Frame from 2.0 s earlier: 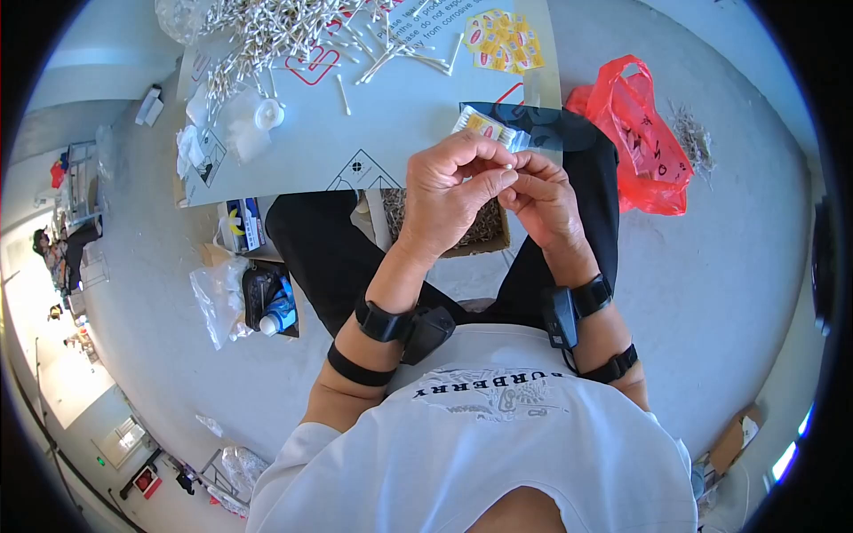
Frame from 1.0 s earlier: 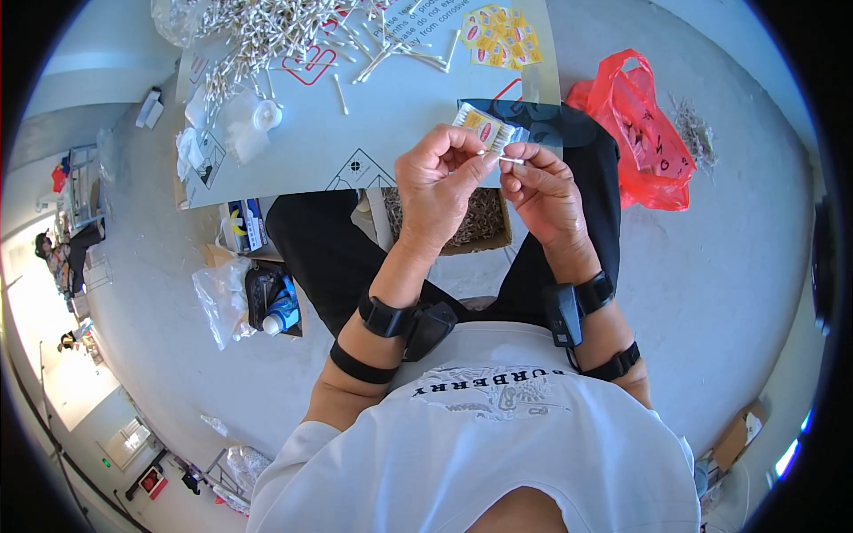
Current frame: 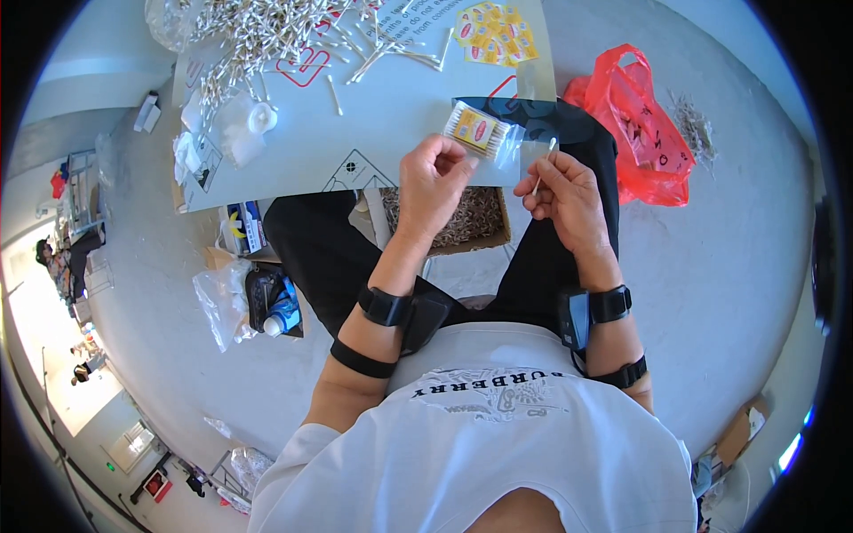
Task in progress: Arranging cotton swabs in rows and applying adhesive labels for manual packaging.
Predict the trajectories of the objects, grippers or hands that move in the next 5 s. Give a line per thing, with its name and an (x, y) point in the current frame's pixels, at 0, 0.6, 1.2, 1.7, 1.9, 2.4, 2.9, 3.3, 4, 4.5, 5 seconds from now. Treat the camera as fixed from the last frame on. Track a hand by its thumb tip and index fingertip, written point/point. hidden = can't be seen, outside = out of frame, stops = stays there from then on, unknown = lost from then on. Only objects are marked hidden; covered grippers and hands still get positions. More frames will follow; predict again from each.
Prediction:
cotton swab: (544, 168) (534, 162) (527, 167) (521, 173) (547, 159) (532, 168) (526, 164) (515, 154) stops
left hand: (476, 161)/(467, 163) (479, 165)/(474, 169) (510, 173)/(507, 166) (516, 178)/(513, 157) (467, 153)/(449, 120) (461, 141)/(451, 109) (463, 142)/(453, 109) stops
right hand: (541, 159)/(528, 168) (538, 158)/(521, 159) (534, 155)/(521, 162) (530, 156)/(515, 161) (542, 173)/(538, 176) (542, 179)/(543, 184) (535, 173)/(536, 178) (528, 165)/(529, 167) (523, 156)/(525, 157) stops

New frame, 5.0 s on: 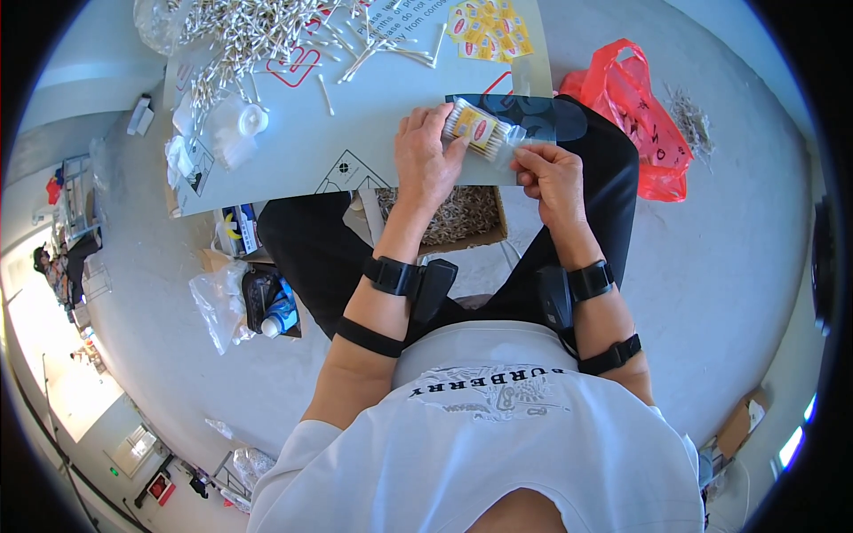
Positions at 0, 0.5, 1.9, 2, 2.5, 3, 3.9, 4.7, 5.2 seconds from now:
left hand: (462, 141)/(450, 108) (463, 142)/(453, 110) (456, 122)/(452, 119) (455, 120)/(451, 119) (458, 116)/(449, 123) (456, 120)/(450, 123) (468, 146)/(472, 117) (483, 146)/(473, 117) (472, 140)/(468, 141)
right hand: (517, 150)/(515, 152) (512, 150)/(518, 154) (510, 144)/(524, 134) (509, 144)/(523, 134) (509, 144)/(522, 134) (509, 144)/(521, 135) (517, 145)/(522, 109) (483, 144)/(481, 112) (487, 153)/(487, 123)

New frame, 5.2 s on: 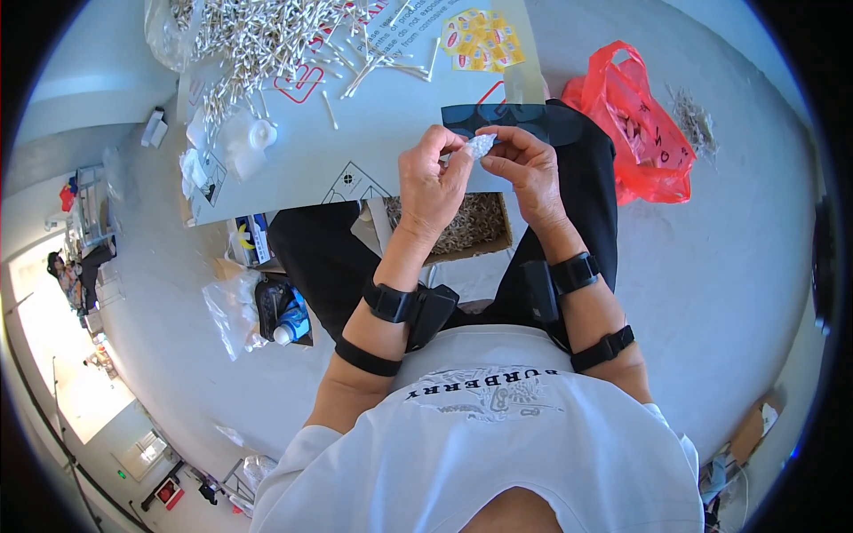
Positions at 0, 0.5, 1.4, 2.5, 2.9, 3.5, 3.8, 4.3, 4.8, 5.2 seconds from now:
clear packet of cotton swabs with yellow label: (478, 145) (482, 154) (485, 150) (465, 135) (470, 130) (460, 136) (466, 134) (475, 133) stops
cotton swab: hidden hidden hidden hidden hidden hidden (481, 129) (508, 132) (480, 208) hidden
left hand: (466, 148)/(463, 149) (465, 153)/(467, 164) (475, 148)/(472, 153) (465, 139)/(464, 141) (475, 143)/(471, 145) (446, 146)/(443, 115) (463, 160)/(456, 105) (475, 158)/(456, 103) (476, 157)/(459, 103) (476, 156)/(463, 107)
right hand: (481, 161)/(481, 132) (479, 158)/(487, 143) (488, 157)/(484, 135) (478, 147)/(483, 143) (488, 144)/(488, 138) (490, 138)/(492, 141) (485, 135)/(489, 138) (529, 135)/(531, 137) (506, 197)/(511, 198) (442, 57)/(457, 61)

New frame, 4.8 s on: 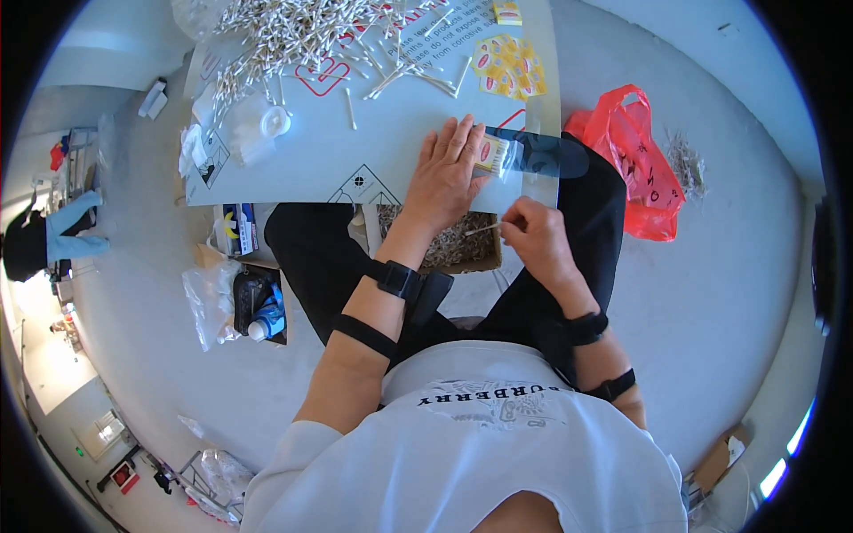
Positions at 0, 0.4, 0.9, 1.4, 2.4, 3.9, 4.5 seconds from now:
clear packet of cotton swabs with yellow label: (492, 155) (493, 152) (488, 157) (490, 154) (489, 156) (476, 145) (480, 149)
cotton swab: (462, 76) (472, 67) (541, 132) (524, 171) (510, 161) (500, 150) (503, 153)
left hand: (485, 178)/(478, 124) (485, 177)/(481, 129) (483, 180)/(474, 126) (484, 177)/(476, 125) (484, 179)/(470, 122) (481, 170)/(444, 121) (475, 154)/(446, 121)
right hand: (511, 220)/(515, 221) (467, 76)/(479, 82) (546, 128)/(543, 137) (531, 177)/(528, 177) (518, 166)/(517, 165) (510, 149)/(504, 148) (511, 160)/(512, 159)

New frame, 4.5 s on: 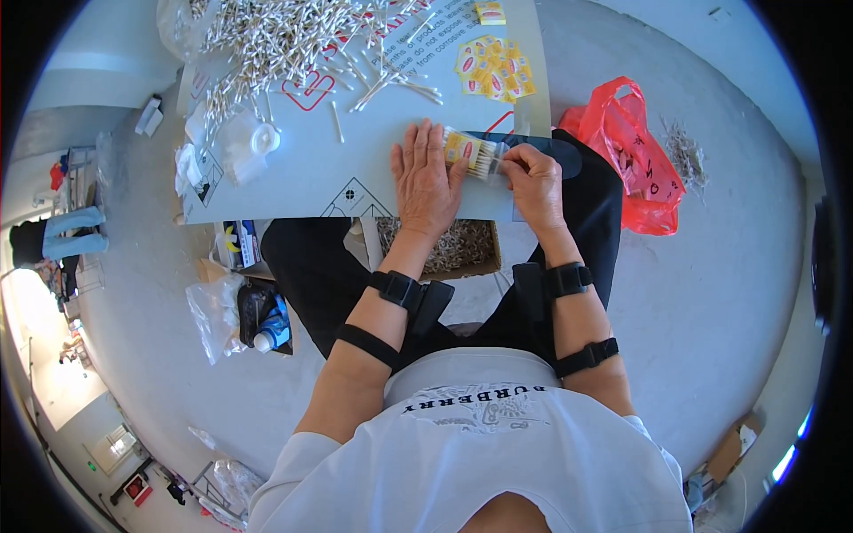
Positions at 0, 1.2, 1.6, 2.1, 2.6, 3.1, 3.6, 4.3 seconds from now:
clear packet of cotton swabs with yellow label: (472, 153) (472, 152) (473, 155) (473, 150) (465, 167) (455, 184) (446, 203) (459, 185)
left hand: (467, 159)/(436, 127) (468, 159)/(437, 128) (470, 162)/(440, 130) (464, 194)/(466, 150) (461, 181)/(455, 161) (443, 182)/(447, 178) (433, 209)/(428, 201) (442, 200)/(442, 191)
right hand: (504, 163)/(505, 162) (500, 159)/(501, 157) (498, 158)/(498, 158) (500, 165)/(503, 170) (484, 186)/(466, 163) (465, 182)/(460, 173) (465, 201)/(460, 192) (450, 209)/(449, 184)

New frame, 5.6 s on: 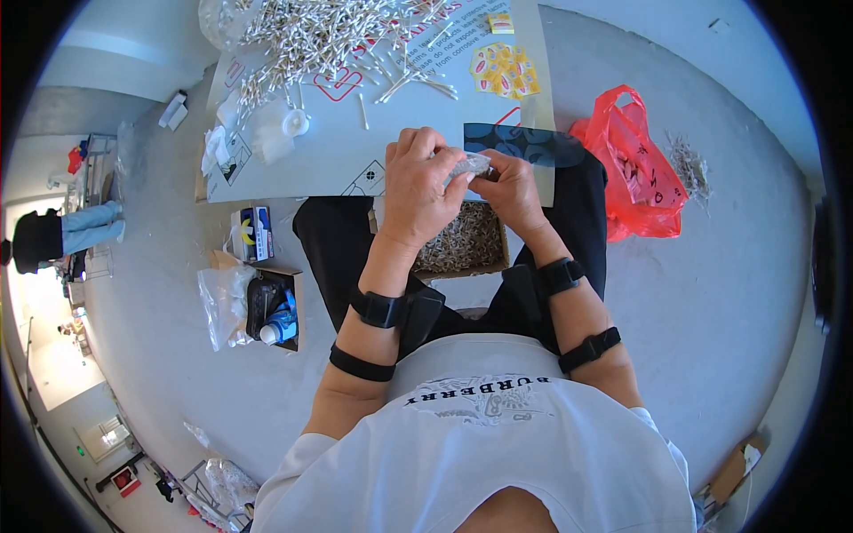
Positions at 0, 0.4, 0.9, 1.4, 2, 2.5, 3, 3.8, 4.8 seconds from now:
left hand: (461, 174)/(461, 161) (472, 164)/(466, 155) (460, 159)/(456, 154) (459, 162)/(458, 154) (458, 159)/(453, 158) (463, 155)/(461, 155) (438, 153)/(431, 145) (456, 155)/(449, 154) (463, 155)/(464, 149)
right hand: (462, 181)/(466, 170) (464, 176)/(468, 163) (471, 170)/(470, 155) (481, 161)/(481, 153) (483, 155)/(486, 153) (483, 154)/(487, 152) (490, 151)/(497, 152) (496, 160)/(499, 152) (484, 155)/(480, 152)

